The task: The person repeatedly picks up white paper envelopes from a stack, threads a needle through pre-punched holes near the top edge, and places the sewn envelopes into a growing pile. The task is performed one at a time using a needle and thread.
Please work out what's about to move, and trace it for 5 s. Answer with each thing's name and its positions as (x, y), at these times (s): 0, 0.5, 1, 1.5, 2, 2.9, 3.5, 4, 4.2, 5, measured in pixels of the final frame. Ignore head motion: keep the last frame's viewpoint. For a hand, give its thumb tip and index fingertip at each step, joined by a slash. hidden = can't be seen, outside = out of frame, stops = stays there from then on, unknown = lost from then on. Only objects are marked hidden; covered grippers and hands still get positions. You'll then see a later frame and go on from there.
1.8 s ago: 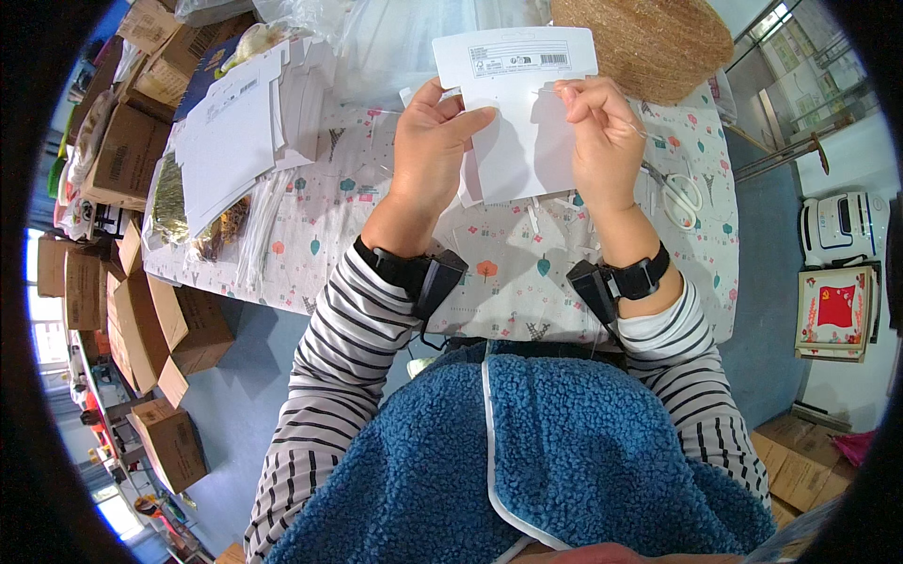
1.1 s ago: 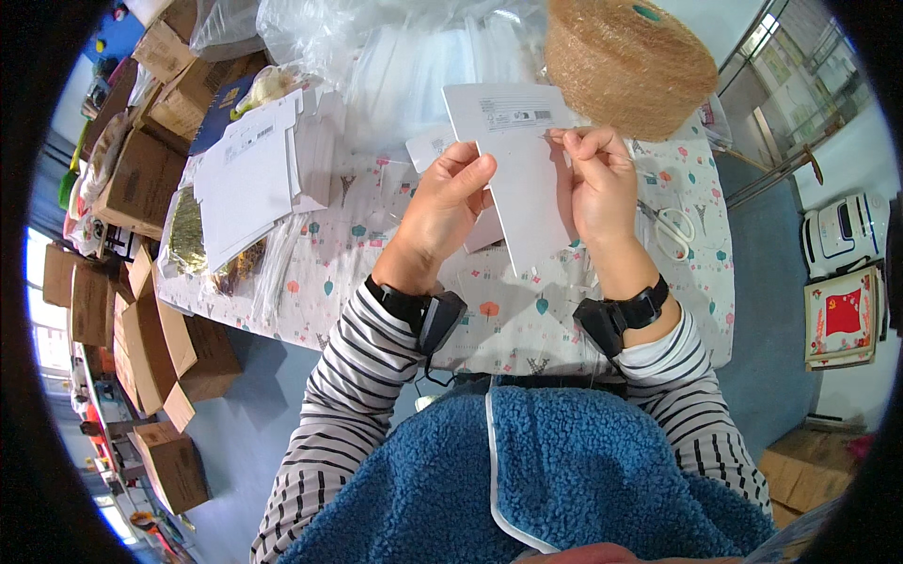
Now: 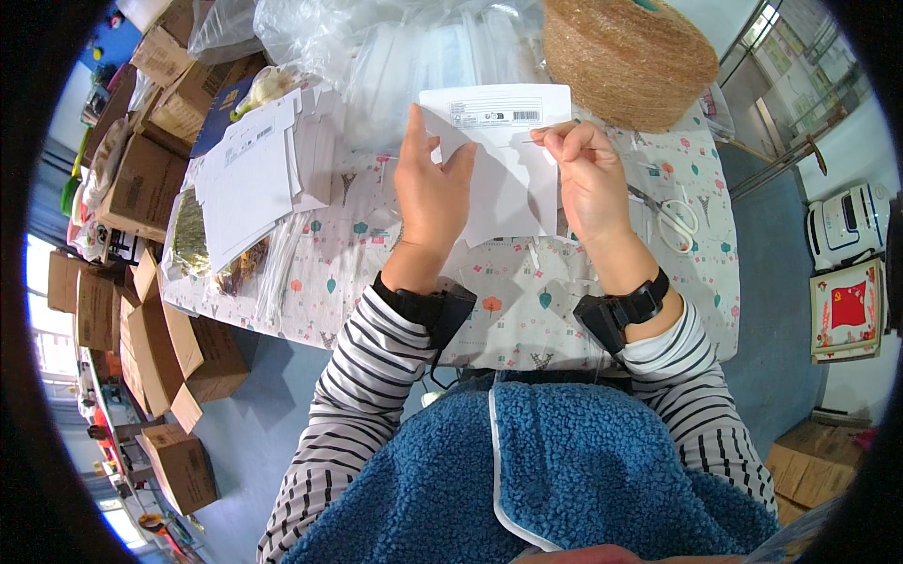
white paper envelope with barcode: (501, 158) (503, 159) (509, 161) (510, 155) (509, 160) (521, 182) (526, 182) (519, 187) (517, 187) (502, 180)
thin needle with white thread: (536, 138) (542, 133) (541, 134) (529, 144) (522, 147) (541, 120) (541, 115) (534, 119) (535, 117) (538, 151)
left hand: (468, 148)/(411, 111) (478, 156)/(422, 102) (486, 161)/(438, 114) (477, 161)/(433, 113) (487, 153)/(477, 123) (511, 178)/(491, 98) (509, 182)/(503, 105) (512, 165)/(498, 112) (510, 161)/(498, 106) (477, 149)/(482, 115)
right hand: (551, 143)/(569, 160) (558, 139)/(576, 152) (556, 138)/(574, 152) (543, 146)/(559, 161) (539, 147)/(551, 164) (556, 123)/(570, 139) (541, 120)/(549, 135) (535, 119)/(545, 138) (537, 120)/(545, 139) (545, 153)/(565, 163)

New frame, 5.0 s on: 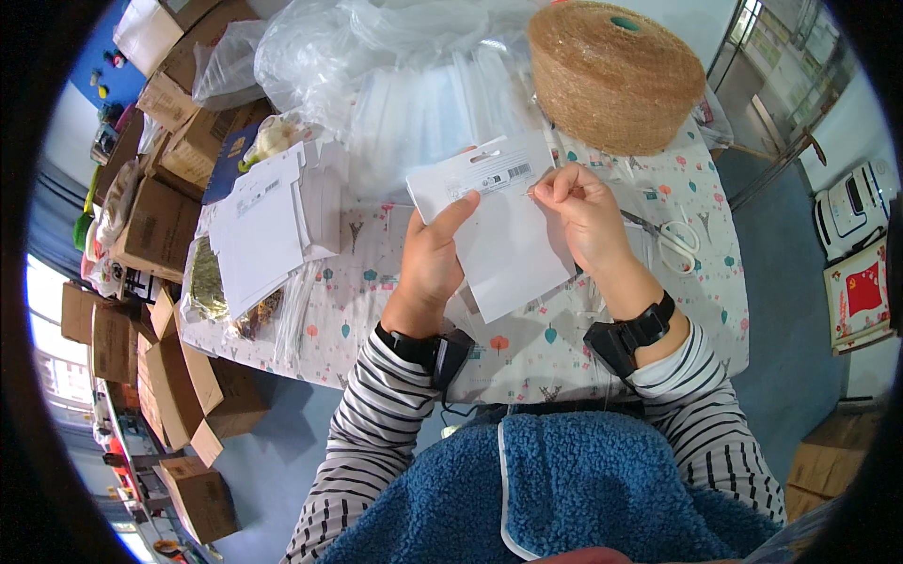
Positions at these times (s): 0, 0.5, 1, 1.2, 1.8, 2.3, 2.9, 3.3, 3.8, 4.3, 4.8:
white paper envelope with barcode: (499, 223) (505, 216) (502, 215) (502, 215) (503, 217) (500, 222) (529, 186) (450, 131) (521, 178) (507, 174) (251, 219)
thin needle with white thread: (533, 190) (538, 186) (538, 188) (539, 186) (540, 185) (537, 187) (576, 162) (583, 153) (573, 155) (558, 167) (558, 156)
left hand: (473, 196)/(476, 160) (472, 197)/(471, 156) (473, 212)/(478, 152) (469, 211)/(479, 161) (471, 228)/(489, 174) (477, 229)/(482, 174) (509, 216)/(514, 202) (409, 168)/(414, 160) (489, 203)/(494, 201) (465, 199)/(470, 199) (222, 246)/(215, 247)
right hand: (540, 192)/(560, 200) (545, 187)/(564, 197) (545, 187)/(562, 200) (545, 187)/(563, 199) (551, 185)/(569, 193) (547, 187)/(563, 196) (581, 162)/(588, 171) (597, 151)/(612, 164) (585, 157)/(604, 166) (571, 167)/(590, 176) (578, 158)/(594, 165)

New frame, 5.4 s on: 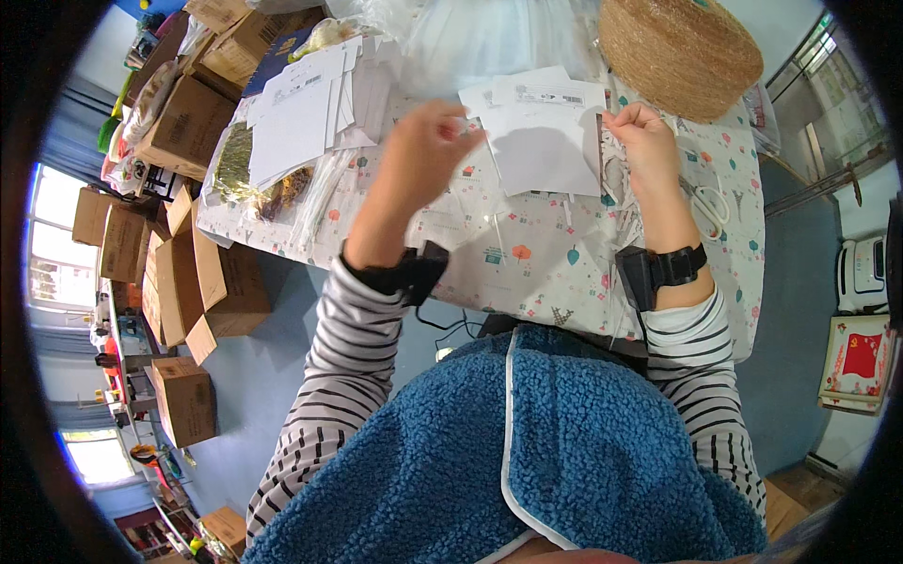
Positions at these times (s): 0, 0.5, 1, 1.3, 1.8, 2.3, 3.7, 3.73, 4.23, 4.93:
white paper envelope with barcode: (543, 138) (561, 126) (592, 110) (597, 116) (597, 117) (580, 112) (598, 158) (597, 157) (570, 135) (565, 130)
thin needle with white thread: (605, 117) (605, 118) (638, 104) (608, 95) (599, 99) (623, 94) (626, 100) (625, 98) (620, 109) (613, 107)
left hand: (471, 134)/(451, 111) (531, 131)/(502, 106) (573, 129)/(570, 87) (580, 140)/(579, 87) (582, 144)/(583, 95) (558, 114)/(557, 90) (585, 129)/(594, 84) (585, 129)/(594, 84) (549, 103)/(551, 70) (564, 122)/(565, 85)
right hand: (607, 119)/(616, 122) (610, 120)/(608, 121) (638, 99)/(638, 112) (615, 100)/(618, 113) (605, 104)/(610, 120) (624, 101)/(627, 112) (620, 99)/(626, 110) (622, 99)/(626, 110) (612, 103)/(622, 113) (611, 106)/(624, 113)

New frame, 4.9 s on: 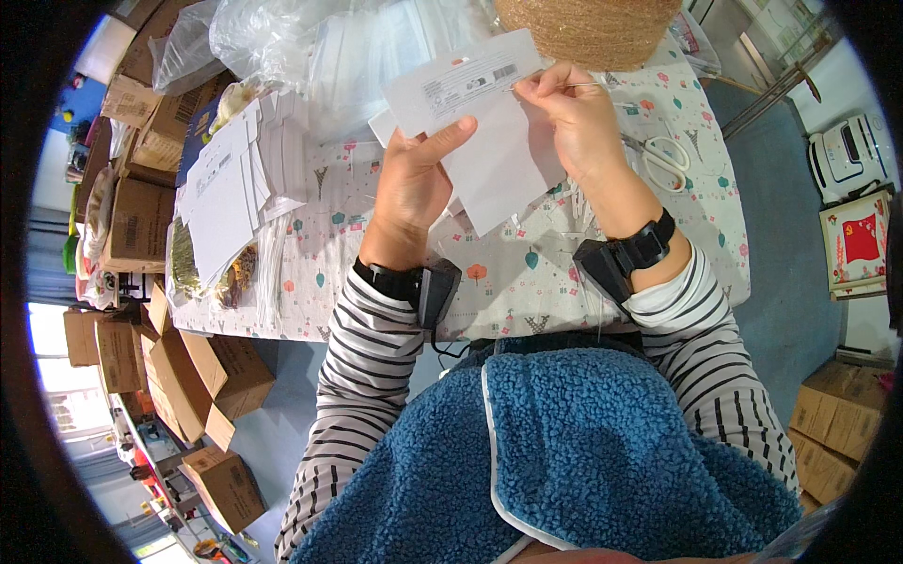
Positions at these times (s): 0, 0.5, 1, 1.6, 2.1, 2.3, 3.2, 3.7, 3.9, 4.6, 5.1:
white paper envelope with barcode: (483, 130) (420, 82) (227, 179) (228, 194) stops
white paper envelope with barcode: (423, 133) (423, 133) (423, 133) (423, 133) (449, 136) (443, 114) (442, 118) (445, 116) (445, 113) (445, 121) (450, 121)
thin needle with white thread: (528, 87) (529, 69) (527, 74) (512, 117) (509, 114) (517, 107) (509, 111) (507, 115) (506, 113) (505, 109) (527, 92)
left hand: (476, 125)/(468, 82) (411, 116)/(389, 112) (221, 216)/(188, 225) (434, 171)/(420, 174) (441, 165)/(410, 146) (452, 162)/(404, 114) (470, 136)/(391, 115) (467, 133)/(403, 129) (456, 131)/(412, 130) (425, 129)/(429, 149) (438, 103)/(448, 100)
right hand: (525, 87)/(542, 90) (544, 72)/(561, 76) (540, 74)/(557, 80) (512, 118)/(519, 120) (505, 116)/(515, 115) (512, 107)/(525, 107) (507, 109)/(527, 110) (502, 115)/(520, 119) (501, 112)/(520, 121) (502, 110)/(517, 119) (524, 90)/(535, 94)

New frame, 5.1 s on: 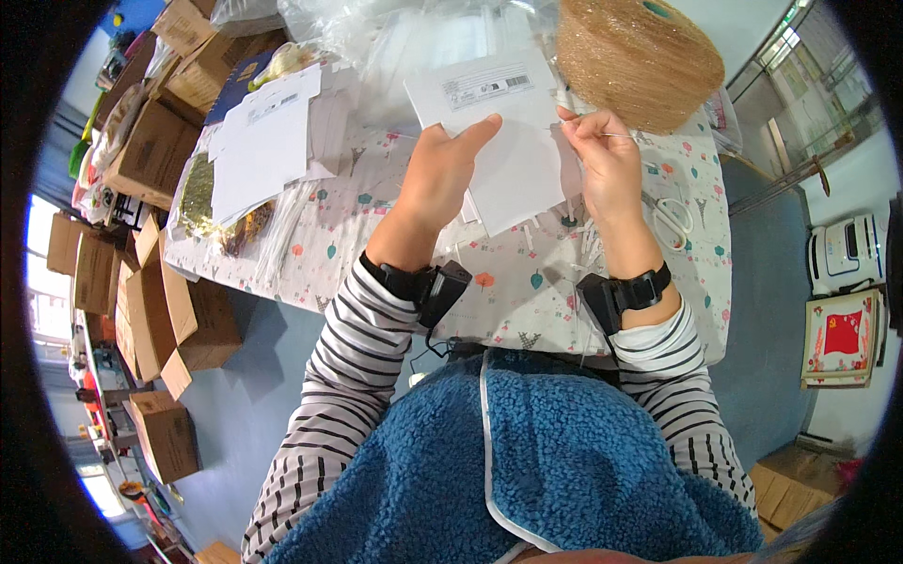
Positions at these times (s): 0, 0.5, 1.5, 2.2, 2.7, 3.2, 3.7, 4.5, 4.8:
white paper envelope with barcode: (501, 138) (531, 156) (526, 164) (522, 164) (519, 160) (523, 160) (516, 159) (511, 151) (509, 150)
left hand: (493, 119)/(500, 119) (531, 147)/(534, 128) (520, 142)/(535, 132) (506, 130)/(525, 124) (503, 126)/(520, 122) (512, 127)/(524, 126) (496, 122)/(516, 118) (484, 117)/(517, 110) (480, 113)/(517, 110)
right hand: (567, 129)/(577, 135) (581, 123)/(582, 127) (577, 137)/(579, 144) (567, 132)/(567, 136) (561, 125)/(576, 131) (557, 126)/(570, 130) (568, 124)/(565, 120) (570, 123)/(574, 117) (568, 123)/(573, 122)

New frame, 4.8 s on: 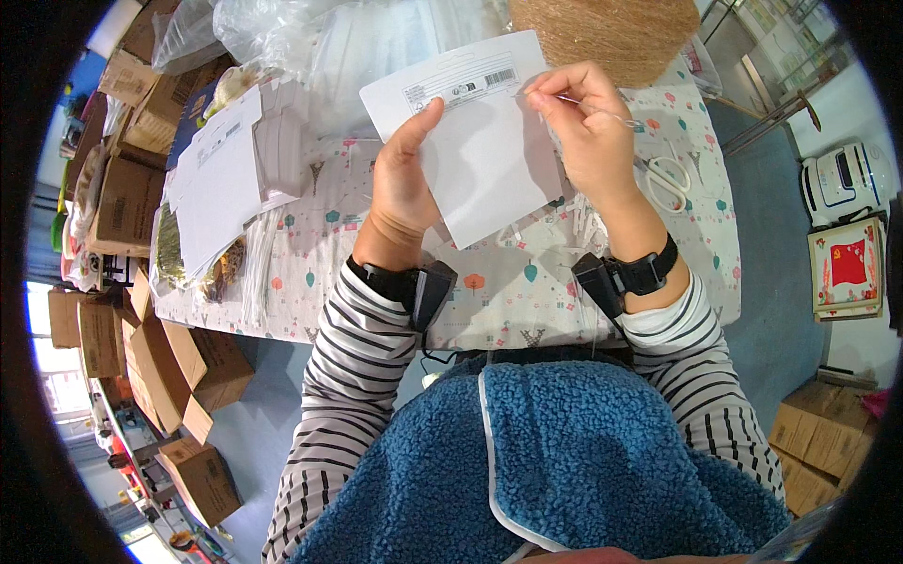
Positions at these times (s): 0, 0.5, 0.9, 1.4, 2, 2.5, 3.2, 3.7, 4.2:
white paper envelope with barcode: (474, 135) (475, 131) (476, 132) (478, 134) (469, 155) (469, 162) (473, 172) (478, 176) (480, 175)
thin needle with white thread: (553, 96) (535, 100) (532, 100) (527, 104) (513, 122) (496, 140) stops
left hand: (433, 102)/(475, 89) (427, 98)/(468, 84) (432, 100)/(471, 87) (440, 102)/(479, 89) (447, 121)/(384, 94) (449, 127)/(406, 95) (450, 155)/(404, 118) (453, 160)/(410, 129) (450, 158)/(418, 126)
right hand: (536, 94)/(541, 92) (531, 104)/(537, 104) (535, 102)/(539, 107) (536, 109)/(546, 119) (511, 124)/(526, 130) (494, 141)/(518, 144) (493, 139)/(515, 144) (499, 132)/(530, 139) (496, 136)/(528, 140)

